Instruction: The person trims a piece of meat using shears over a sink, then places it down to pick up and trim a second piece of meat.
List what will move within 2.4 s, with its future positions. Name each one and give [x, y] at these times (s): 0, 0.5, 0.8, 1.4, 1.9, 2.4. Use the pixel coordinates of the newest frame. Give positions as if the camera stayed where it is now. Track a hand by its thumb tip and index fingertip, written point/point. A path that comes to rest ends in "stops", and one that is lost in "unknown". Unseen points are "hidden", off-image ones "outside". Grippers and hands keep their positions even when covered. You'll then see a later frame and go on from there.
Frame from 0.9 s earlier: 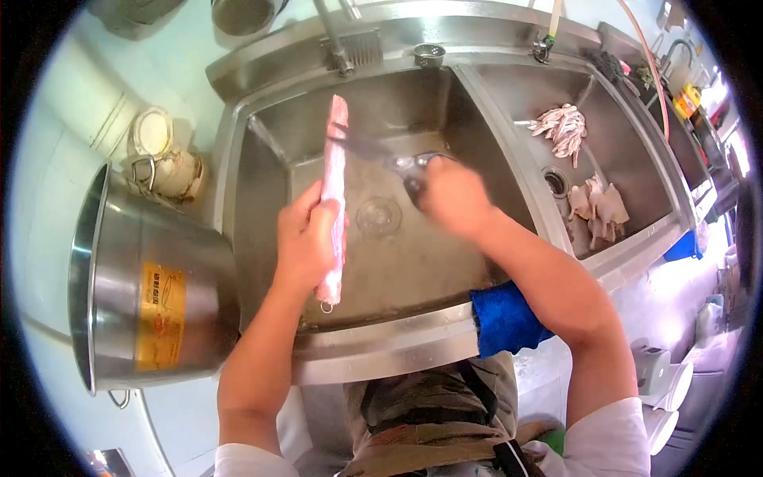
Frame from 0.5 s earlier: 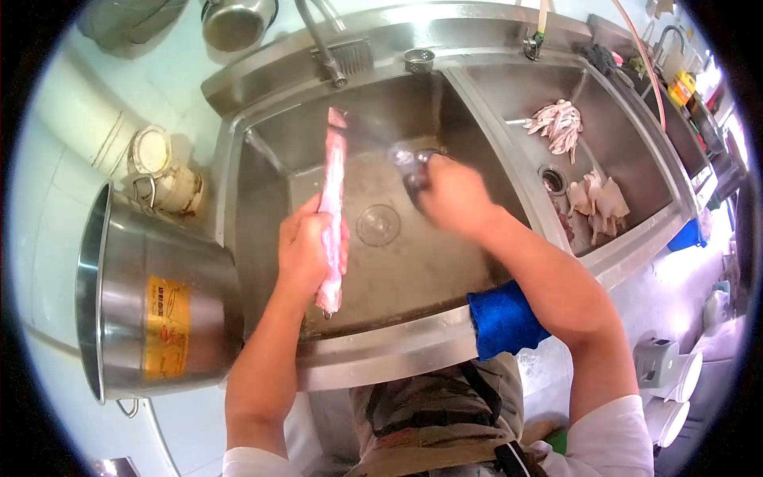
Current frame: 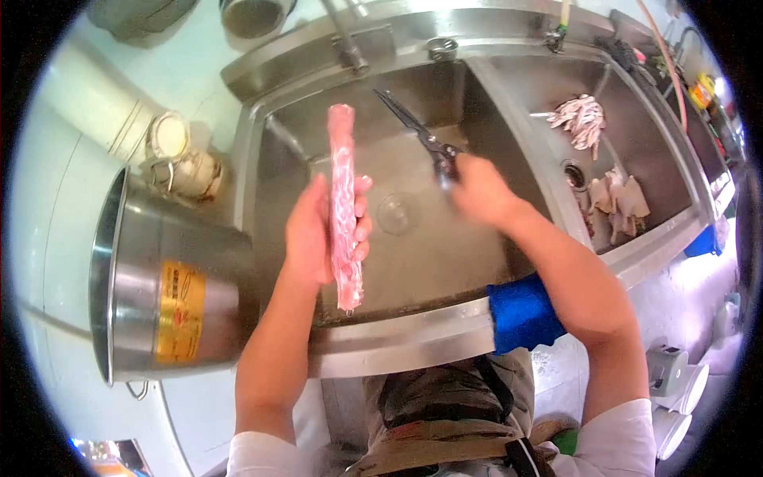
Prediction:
long pink piece of meat: [345, 207] [330, 213] [319, 213] [306, 214] [304, 214] [299, 214]
black-handled kitchen shears: [432, 143] [397, 183] [382, 230] [386, 227] [387, 225] [386, 234]
left hand: [321, 177]/[367, 185] [312, 177]/[337, 191] [294, 168]/[319, 175] [274, 168]/[301, 176] [274, 170]/[299, 177] [267, 171]/[294, 174]
right hand: [449, 183]/[455, 176] [429, 204]/[432, 188] [421, 242]/[424, 220] [421, 231]/[422, 217] [414, 233]/[417, 220] [414, 243]/[421, 232]

